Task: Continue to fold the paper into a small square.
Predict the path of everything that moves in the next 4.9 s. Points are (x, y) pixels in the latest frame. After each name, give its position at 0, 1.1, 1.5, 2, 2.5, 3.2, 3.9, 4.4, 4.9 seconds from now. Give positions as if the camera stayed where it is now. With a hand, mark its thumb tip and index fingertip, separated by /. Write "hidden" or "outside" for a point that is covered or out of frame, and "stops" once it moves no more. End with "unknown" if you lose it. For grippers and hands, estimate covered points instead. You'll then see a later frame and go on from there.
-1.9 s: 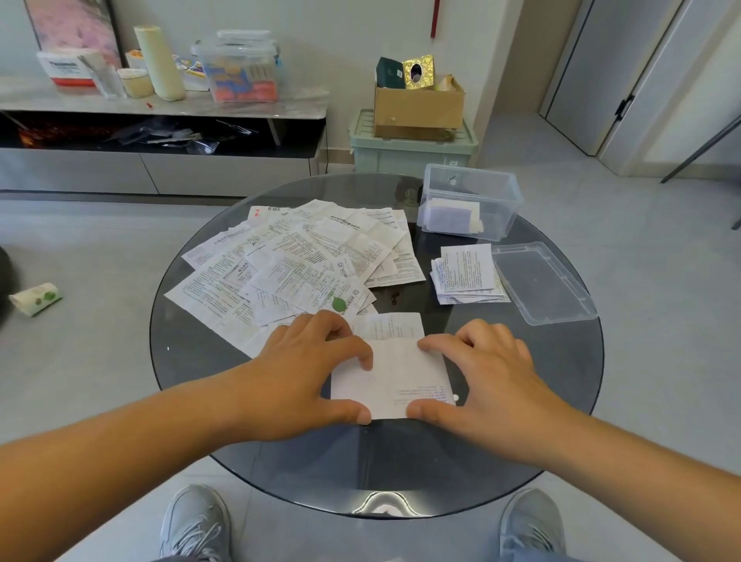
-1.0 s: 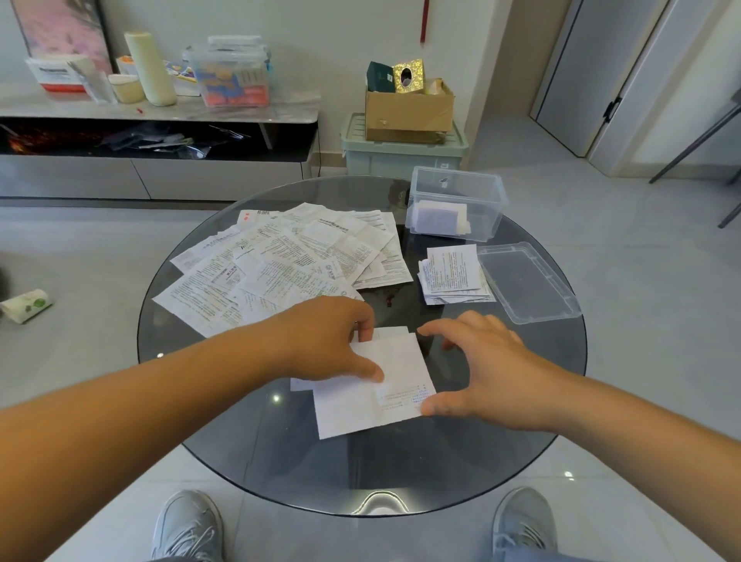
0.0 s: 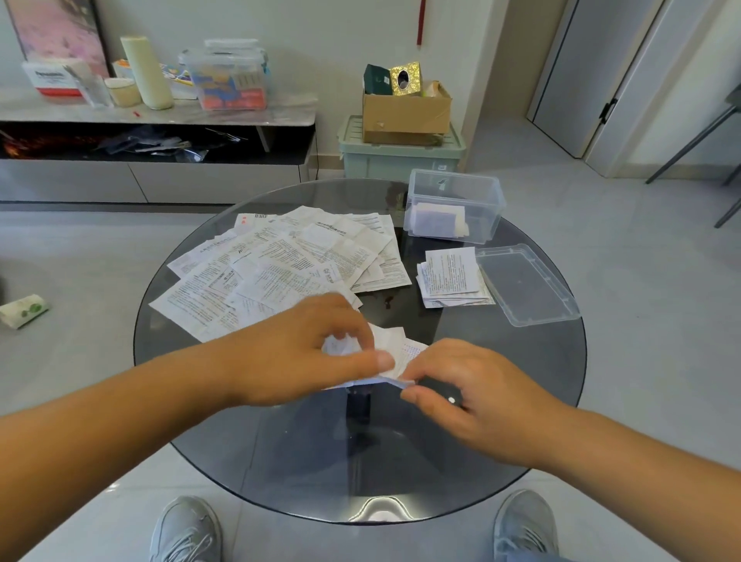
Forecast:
white leaflet with blue stripe: (380, 363) (382, 364) (384, 363) (386, 360) (383, 359) (383, 357) (382, 361) (387, 354) (411, 311)
left hand: (396, 354)/(381, 351) (378, 379)/(381, 333) (362, 376)/(377, 330) (372, 376)/(380, 333) (383, 365)/(374, 334) (390, 380)/(382, 336) (384, 382)/(377, 339) (401, 371)/(393, 321) (393, 296)/(391, 298)
right hand: (404, 386)/(401, 390) (402, 380)/(405, 321) (414, 383)/(403, 320) (409, 360)/(408, 326) (390, 358)/(394, 319) (385, 378)/(389, 326) (413, 372)/(397, 316) (430, 352)/(412, 318) (422, 314)/(416, 303)

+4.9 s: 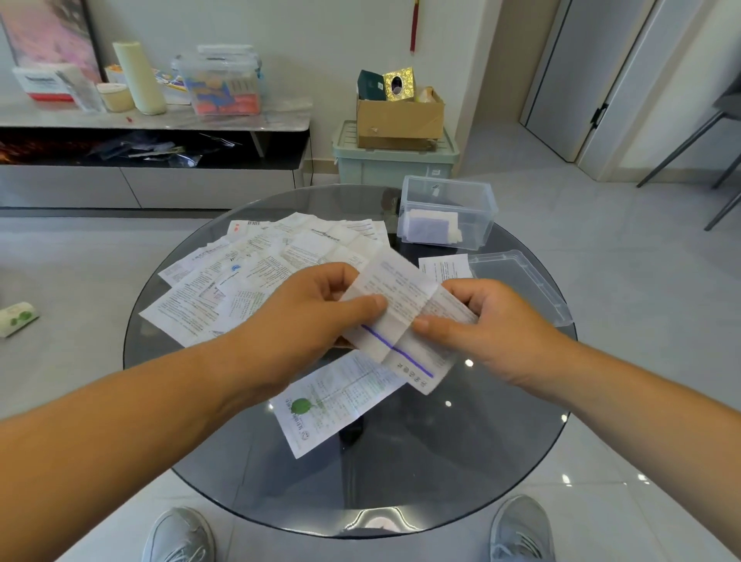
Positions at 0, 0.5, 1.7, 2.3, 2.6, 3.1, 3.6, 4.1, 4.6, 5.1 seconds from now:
white leaflet with blue stripe: (403, 321) (382, 367) (392, 350) (387, 377) (388, 378) (386, 376) (399, 391) (408, 396) (414, 322) (398, 377)
left hand: (385, 306)/(383, 308) (386, 342)/(369, 338) (367, 358)/(386, 357) (380, 392)/(378, 371) (381, 392)/(384, 365) (382, 389)/(389, 360) (384, 389)/(387, 359) (389, 387)/(390, 346) (388, 319)/(390, 316) (393, 372)/(386, 354)
right hand: (414, 324)/(408, 312) (403, 354)/(413, 318) (425, 353)/(426, 349) (409, 370)/(424, 368) (409, 370)/(393, 357) (388, 394)/(390, 345) (392, 412)/(403, 355) (395, 403)/(398, 353) (415, 332)/(417, 294) (414, 373)/(418, 372)

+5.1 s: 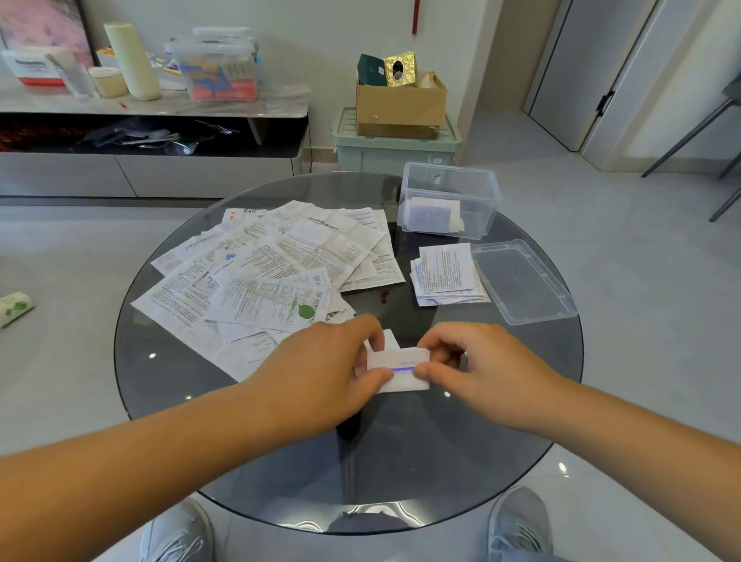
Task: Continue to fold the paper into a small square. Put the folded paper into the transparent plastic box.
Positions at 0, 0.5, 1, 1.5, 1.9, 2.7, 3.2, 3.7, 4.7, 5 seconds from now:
white leaflet with blue stripe: (398, 370) (397, 367) (395, 367) (413, 357) (447, 259) (442, 274) (442, 276) (447, 235) (482, 157) (482, 158)
stack of folded leaflets: (448, 273) (448, 273) (448, 273) (448, 273) (448, 273) (448, 273) (462, 276) (460, 231) (493, 149) (494, 152)
left hand: (393, 364)/(386, 345) (393, 378)/(375, 368) (389, 384)/(383, 370) (399, 394)/(373, 354) (446, 262)/(413, 238) (439, 290)/(430, 263) (441, 290)/(430, 275) (443, 251)/(428, 233) (458, 232)/(457, 185) (458, 235)/(448, 196)
right hand: (414, 365)/(418, 365) (396, 382)/(411, 347) (401, 389)/(402, 348) (408, 372)/(415, 343) (443, 261)/(443, 256) (438, 286)/(442, 266) (439, 291)/(442, 264) (441, 245)/(447, 244) (485, 159)/(488, 164) (486, 160)/(489, 169)

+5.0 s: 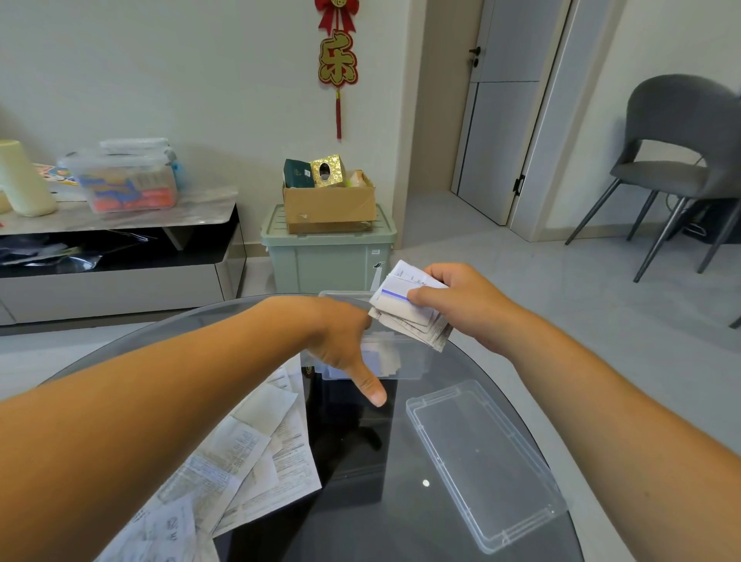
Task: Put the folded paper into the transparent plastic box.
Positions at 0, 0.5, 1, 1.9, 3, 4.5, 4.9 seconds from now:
white leaflet with blue stripe: (406, 290) (406, 290) (405, 290) (402, 283) (374, 287) hidden hidden
stack of folded leaflets: (412, 309) (411, 309) (410, 309) (406, 302) (377, 300) (346, 343) (346, 342)
left hand: (390, 397)/(376, 328) (391, 391)/(366, 339) (391, 392)/(369, 334) (377, 377)/(371, 344) (393, 378)/(360, 350) (362, 357)/(355, 330) (360, 361)/(352, 334)
right hand: (411, 293)/(417, 301) (410, 292)/(414, 299) (409, 291)/(412, 299) (405, 283)/(409, 287) (385, 285)/(374, 285) (346, 329)/(346, 341) (347, 324)/(355, 348)

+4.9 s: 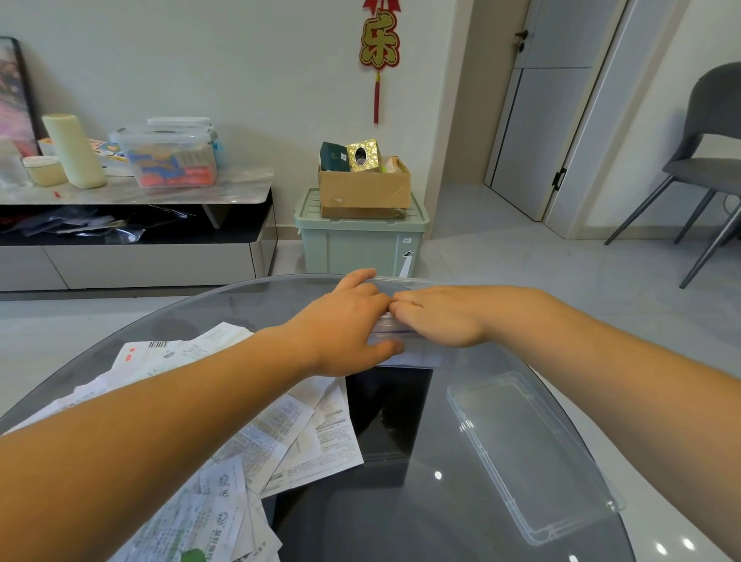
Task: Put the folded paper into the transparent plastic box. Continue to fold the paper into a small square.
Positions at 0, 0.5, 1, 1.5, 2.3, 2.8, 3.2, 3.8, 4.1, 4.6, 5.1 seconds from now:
left hand: (404, 344)/(394, 317) (405, 345)/(398, 295) (405, 350)/(391, 316) (412, 341)/(390, 332) (410, 350)/(404, 288) (410, 348)/(395, 284) (345, 337)/(330, 306) outside/(154, 530) outside outside outside
right hand: (392, 306)/(398, 330) (388, 287)/(388, 318) (408, 271)/(400, 300) (403, 304)/(404, 330) (410, 287)/(403, 308) (426, 281)/(411, 289) (444, 290)/(431, 308) outside/(230, 552) outside outside outside

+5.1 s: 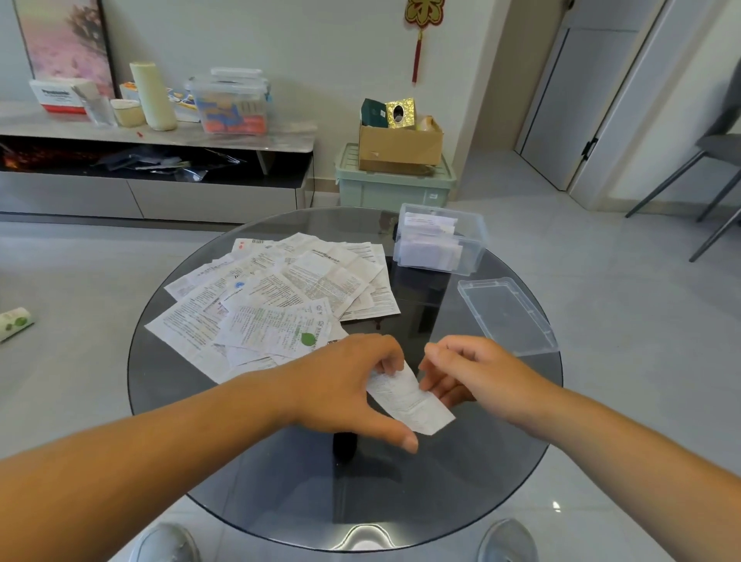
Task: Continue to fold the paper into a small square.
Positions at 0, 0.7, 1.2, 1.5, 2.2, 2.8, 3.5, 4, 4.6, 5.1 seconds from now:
white leaflet with green leaf logo: (405, 397) (394, 365) (384, 362) (384, 364) (384, 371) (381, 374) (393, 354) (400, 363) stops
left hand: (417, 439)/(409, 367) (394, 373)/(379, 377) (380, 358)/(383, 313) (380, 356)/(388, 348) (390, 370)/(375, 347) (391, 364)/(379, 332) (395, 345)/(389, 335) (389, 372)/(393, 361) (403, 358)/(396, 351) (396, 365)/(395, 360)
right hand: (424, 346)/(422, 376) (443, 319)/(420, 354) (383, 374)/(398, 330) (393, 371)/(401, 353) (410, 363)/(395, 359) (412, 366)/(395, 363) (409, 356)/(412, 325) (417, 371)/(416, 375) (402, 360)/(421, 343) (412, 369)/(423, 349)

